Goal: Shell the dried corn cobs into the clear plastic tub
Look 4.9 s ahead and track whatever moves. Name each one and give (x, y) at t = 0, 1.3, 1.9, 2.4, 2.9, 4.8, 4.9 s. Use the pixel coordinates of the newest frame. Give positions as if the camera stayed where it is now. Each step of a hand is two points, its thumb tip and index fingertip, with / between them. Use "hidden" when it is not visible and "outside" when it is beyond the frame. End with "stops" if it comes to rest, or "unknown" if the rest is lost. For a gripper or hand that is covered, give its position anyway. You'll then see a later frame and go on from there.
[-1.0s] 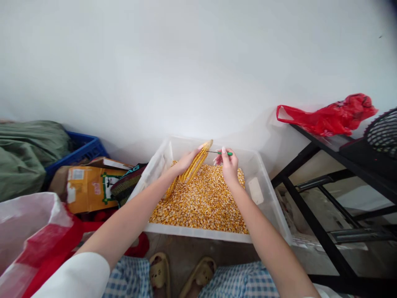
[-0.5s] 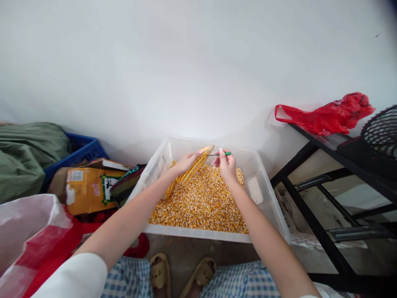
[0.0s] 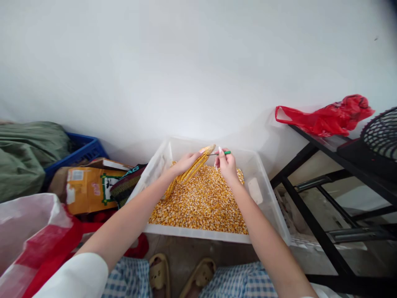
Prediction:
green-handled screwdriver: (220, 153) (222, 156) (221, 155) (213, 159) (212, 162) (209, 164) (209, 165)
right hand: (221, 150)/(216, 154) (231, 150)/(221, 157) (226, 148)/(220, 154) (213, 159)/(211, 162) (212, 162)/(213, 165) (207, 163)/(208, 167) (207, 163)/(207, 167)

